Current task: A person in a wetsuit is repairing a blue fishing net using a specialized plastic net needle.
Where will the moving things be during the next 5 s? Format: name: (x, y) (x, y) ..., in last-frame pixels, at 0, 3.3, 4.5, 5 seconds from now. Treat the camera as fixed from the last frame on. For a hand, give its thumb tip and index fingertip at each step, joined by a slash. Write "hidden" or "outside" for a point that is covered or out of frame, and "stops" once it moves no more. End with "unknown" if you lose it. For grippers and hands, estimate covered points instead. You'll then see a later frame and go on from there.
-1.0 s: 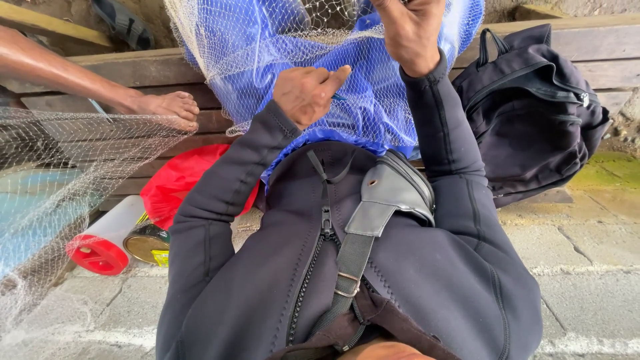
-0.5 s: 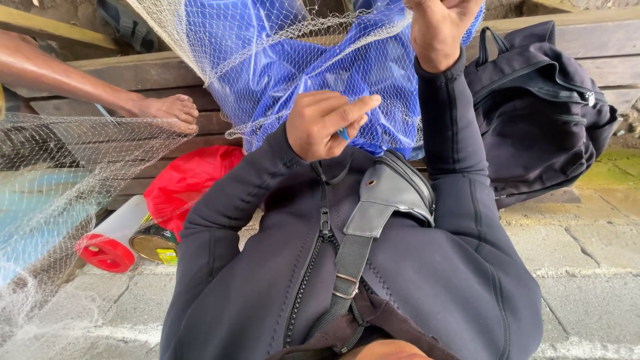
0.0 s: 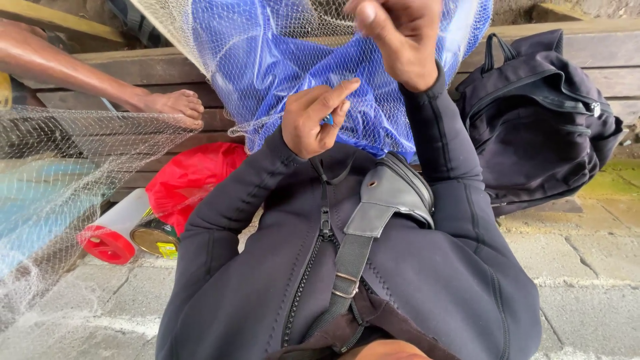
blue plastic net needle: (328, 119) (299, 76) (273, 121) (283, 113)
white mesh fishing net: (315, 50) (286, 53) (279, 70) (284, 74)
left hand: (345, 102)/(355, 83) (304, 74)/(295, 46) (283, 99)/(284, 88) (283, 95)/(287, 77)
right hand: (364, 6)/(351, 14) (319, 12)/(318, 4) (301, 31)/(294, 27) unknown

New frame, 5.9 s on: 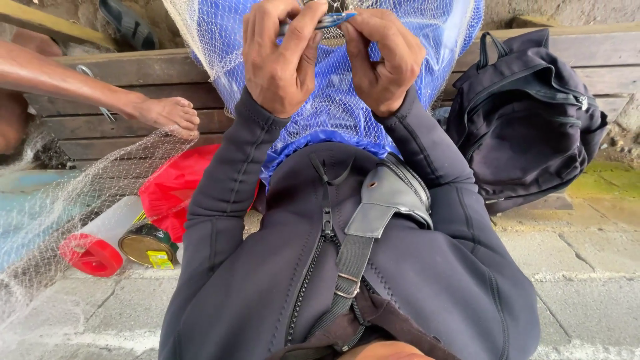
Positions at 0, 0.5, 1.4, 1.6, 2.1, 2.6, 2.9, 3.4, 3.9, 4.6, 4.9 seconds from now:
blue plastic net needle: (322, 21) (358, 13) (317, 8) (317, 11) (292, 53) (305, 11) outside outside (313, 58) (320, 122) (302, 98)
white mesh fishing net: (328, 58) (263, 56) (337, 50) (345, 51) (337, 46) (334, 49) (335, 48) (343, 48) (350, 46) (311, 57) (314, 53)
left hand: (317, 34)/(321, 1) (372, 13)/outside outside outside (319, 50)/(318, 48) (298, 1)/outside outside outside (333, 37)/(328, 43) (347, 144)/(344, 139) (311, 107)/(309, 76)
right hand: (346, 29)/(347, 23) (365, 23)/(369, 53) outside outside outside outside/(363, 10) outside/(360, 12) outside/(357, 6) (341, 5)/(345, 14) (330, 10)/(338, 23) outside/(344, 9)

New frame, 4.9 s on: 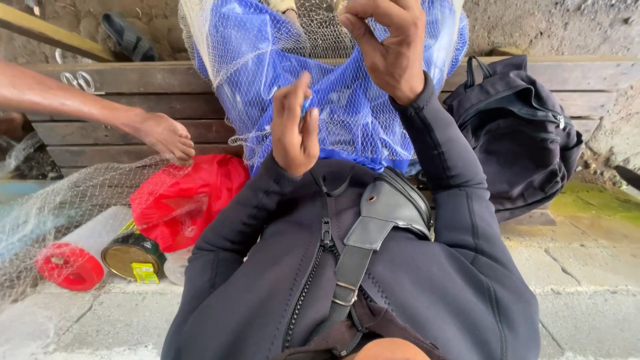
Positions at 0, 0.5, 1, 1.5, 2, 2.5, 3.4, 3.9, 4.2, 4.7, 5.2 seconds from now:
blue plastic net needle: (305, 103) hidden hidden hidden hidden (216, 77) (315, 61) (334, 33) (337, 30) (377, 37) (309, 30)
white mesh fishing net: (320, 60) (317, 45) (319, 43) (318, 46) (320, 61) (327, 72) (334, 88) (340, 73) (341, 70) (279, 61) (350, 67)
left hand: (313, 112)/(313, 83) (323, 99)/(334, 78) (320, 104)/(336, 85) (316, 96)/(331, 80) (315, 120)/(334, 105) (229, 65)/(249, 48) (325, 69)/(320, 50) (337, 35)/(334, 37) (341, 34)/(338, 32) (389, 33)/(390, 39) (352, 19)/(338, 31)
right hand: (344, 8)/(349, 22) (340, 4)/(343, 10) (340, 0)/(345, 12) (338, 4)/(341, 14) (325, 45)/(347, 14) (361, 45)/(358, 42) (349, 58)/(355, 49) (355, 46)/(362, 37) (357, 43)/(359, 38) (369, 33)/(362, 20) (356, 16)/(334, 19)

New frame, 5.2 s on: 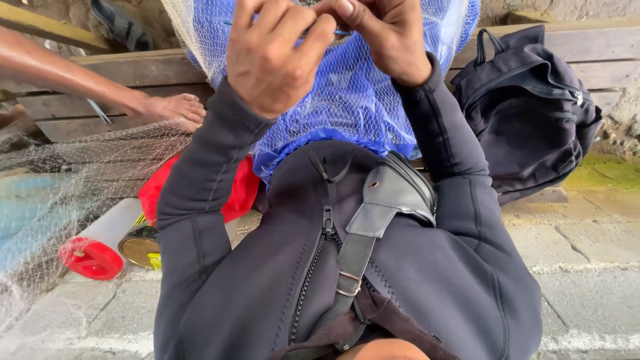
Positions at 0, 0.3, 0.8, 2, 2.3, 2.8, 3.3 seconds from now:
blue plastic net needle: (290, 29) (305, 34) (288, 21) (270, 159) hidden hidden hidden
white mesh fishing net: (340, 62) (345, 73) (348, 58) (313, 46) (316, 45) (314, 44) (311, 45)
left hand: (336, 13)/(322, 27) (344, 28)/(342, 45) (335, 19)/(330, 37) (260, 204)/(281, 176) (289, 76)/(288, 50) (326, 90)/(335, 71) (325, 84)/(339, 79)
right hand: (342, 6)/(320, 9) outside outside (321, 17)/(325, 21) (334, 6)/(336, 12) (328, 6)/(334, 14) outside/(342, 17)

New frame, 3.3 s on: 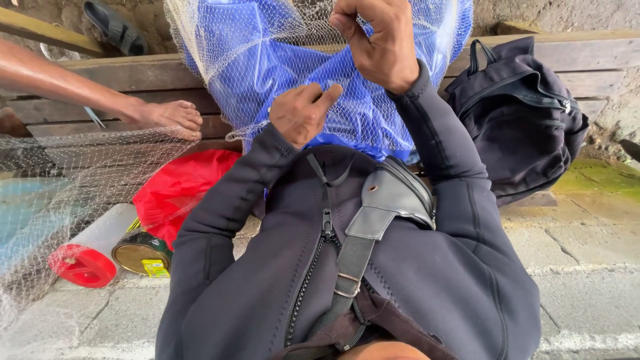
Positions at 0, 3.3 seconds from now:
white mesh fishing net: (315, 55) (333, 94)
left hand: (325, 91)/(340, 86) (339, 36)/(342, 39)
right hand: (334, 10)/(346, 28) (359, 30)/(345, 14)

